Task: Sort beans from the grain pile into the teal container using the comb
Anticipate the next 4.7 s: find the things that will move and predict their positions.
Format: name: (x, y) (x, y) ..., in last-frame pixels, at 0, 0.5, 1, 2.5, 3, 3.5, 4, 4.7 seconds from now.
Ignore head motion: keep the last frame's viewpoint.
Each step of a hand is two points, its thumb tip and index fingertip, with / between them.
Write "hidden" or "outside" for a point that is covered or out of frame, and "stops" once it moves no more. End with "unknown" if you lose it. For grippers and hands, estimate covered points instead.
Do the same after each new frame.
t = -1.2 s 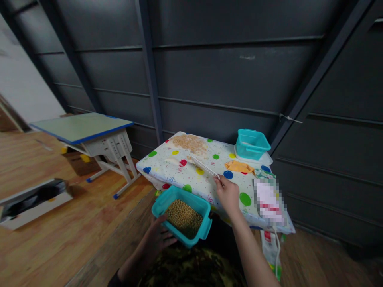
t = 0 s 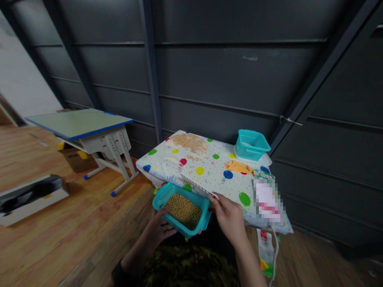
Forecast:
white slotted plastic comb: (199, 187) (204, 167) (199, 178) (203, 150) (199, 151) (197, 152) stops
teal container with beans: (182, 209) (181, 209) (180, 208) (181, 212) (180, 215) stops
right hand: (212, 197)/(206, 195) (216, 177)/(211, 175) (214, 184)/(210, 183) (211, 150)/(217, 159) (207, 152)/(212, 160) stops

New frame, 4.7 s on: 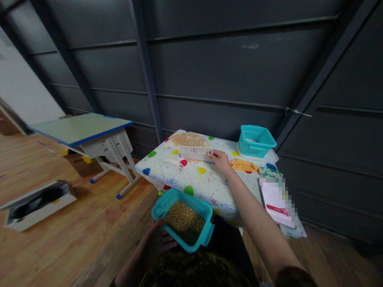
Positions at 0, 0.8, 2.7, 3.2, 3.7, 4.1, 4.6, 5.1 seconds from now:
white slotted plastic comb: (196, 154) (197, 156) (202, 161) (201, 163) (200, 165) (201, 167) (203, 165) (201, 170)
right hand: (207, 153)/(213, 159) (206, 154)/(215, 160) (214, 162)/(222, 168) (213, 163)/(222, 170) (212, 165)/(222, 171) (213, 168)/(222, 175) (215, 167)/(224, 177) (213, 170)/(221, 179)

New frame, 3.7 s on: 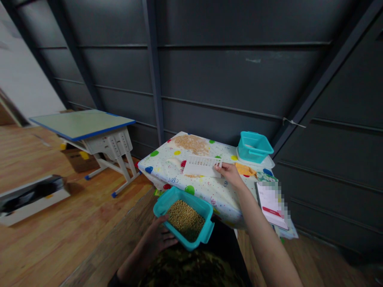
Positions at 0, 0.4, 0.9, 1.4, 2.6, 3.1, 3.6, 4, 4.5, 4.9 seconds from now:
white slotted plastic comb: (201, 167) (202, 169) (205, 166) (202, 171) (203, 183) (204, 184) (201, 173) (199, 181) (216, 159) (212, 158)
right hand: (213, 167)/(221, 173) (214, 170)/(222, 177) (216, 169)/(224, 179) (214, 172)/(221, 180) (213, 187)/(213, 192) (214, 188)/(212, 191) (210, 174)/(217, 185) (210, 184)/(218, 196) (226, 163)/(228, 172) (221, 158)/(229, 168)

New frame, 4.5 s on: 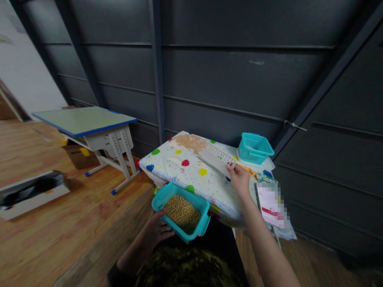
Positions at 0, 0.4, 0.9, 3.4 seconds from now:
white slotted plastic comb: (217, 159) (213, 158) (212, 158) (206, 165)
right hand: (227, 164)/(228, 173) (222, 159)/(229, 169) (222, 160)/(228, 168) (217, 166)/(217, 169)

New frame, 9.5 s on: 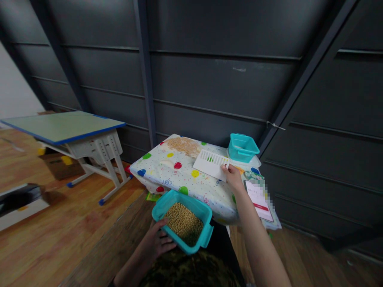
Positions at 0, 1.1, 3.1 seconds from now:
white slotted plastic comb: (211, 164) (208, 183) (199, 150)
teal container with beans: (183, 221) (180, 218) (181, 231)
left hand: (167, 218)/(167, 219) (166, 217)/(166, 216) (168, 227)/(162, 224)
right hand: (221, 164)/(221, 169) (218, 189)/(220, 200) (204, 152)/(205, 154)

